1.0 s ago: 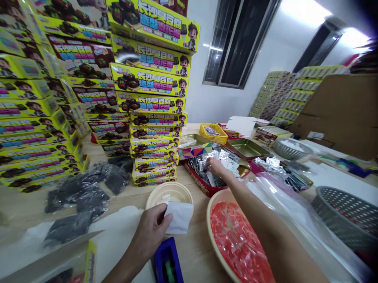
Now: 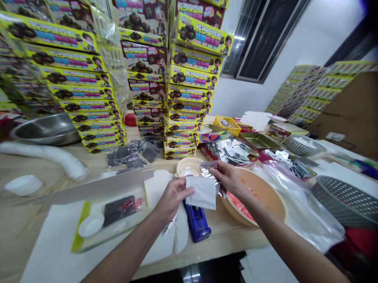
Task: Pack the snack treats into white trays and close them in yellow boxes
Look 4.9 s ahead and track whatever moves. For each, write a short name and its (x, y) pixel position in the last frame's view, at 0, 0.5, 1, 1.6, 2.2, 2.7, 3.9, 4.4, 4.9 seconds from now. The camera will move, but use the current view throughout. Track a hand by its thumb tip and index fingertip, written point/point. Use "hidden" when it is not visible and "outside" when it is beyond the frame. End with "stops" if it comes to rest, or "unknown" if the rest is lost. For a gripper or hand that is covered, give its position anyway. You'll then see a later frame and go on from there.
yellow snack box: (111, 214) (111, 214) (111, 214) (111, 214) (128, 214) (123, 219) (121, 220) (120, 218) (123, 230)
white sachet: (201, 192) (158, 230) (126, 214) (114, 221) (114, 221) (114, 221) (113, 223) (107, 214) hidden
silver foil sachet: (208, 171) (157, 207) (131, 202) (123, 206) (123, 206) (123, 206) (123, 206) (123, 206) hidden
silver foil sachet: (219, 186) (184, 237) (211, 200) (165, 217) stops
left hand: (197, 189)/(199, 187) (150, 225)/(146, 231) (115, 211)/(123, 202) (46, 219)/(35, 201) (73, 218)/(82, 204) (69, 219)/(83, 208) (60, 217)/(74, 209) (64, 205)/(68, 210) (65, 275)/(74, 232)
right hand: (210, 171)/(212, 173) (174, 219)/(169, 211) (216, 192)/(215, 185) (161, 185)/(165, 171) (144, 195)/(139, 191) (145, 195)/(143, 197) (135, 218)/(134, 220) (139, 185)/(144, 184) (131, 242)/(133, 208)

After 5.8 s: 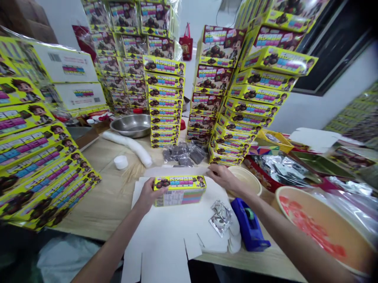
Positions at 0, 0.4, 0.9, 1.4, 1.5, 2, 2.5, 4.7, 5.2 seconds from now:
yellow snack box: (180, 190) (178, 190) (177, 191) (175, 192) (183, 189) (200, 197) (199, 195) hidden hidden
left hand: (168, 188)/(164, 182) (168, 189)/(164, 178) (152, 173)/(153, 179) (159, 201)/(163, 182) (169, 196)/(180, 184) (193, 190)/(199, 181) (193, 189)/(197, 183) unknown
right hand: (208, 174)/(206, 174) (201, 190)/(199, 179) (198, 190)/(198, 182) (191, 195)/(190, 177) (190, 196)/(190, 175) (268, 238)/(264, 240) (273, 249)/(272, 257) (267, 235)/(267, 235) (276, 253)/(275, 257)

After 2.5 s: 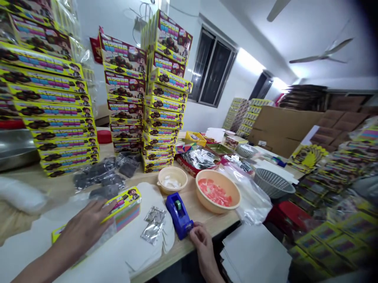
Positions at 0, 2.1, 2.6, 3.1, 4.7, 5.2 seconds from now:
yellow snack box: (106, 220) hidden hidden (102, 228) hidden (162, 53)
right hand: (191, 230)/(192, 237) (189, 220)/(188, 220) (193, 232)/(193, 236) (127, 241)/(128, 247) unknown

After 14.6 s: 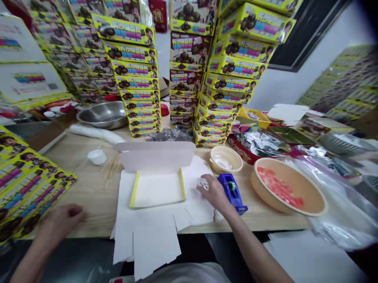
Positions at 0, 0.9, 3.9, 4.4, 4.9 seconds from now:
silver foil sachet: (203, 185) (193, 187) hidden (195, 184) (195, 184)
small white plastic cup: (96, 156) (91, 155) hidden hidden (136, 124)
clear packet of dark snacks: hidden hidden hidden (171, 107) (212, 93)
right hand: (196, 187)/(198, 179) (197, 180)/(197, 178) unknown

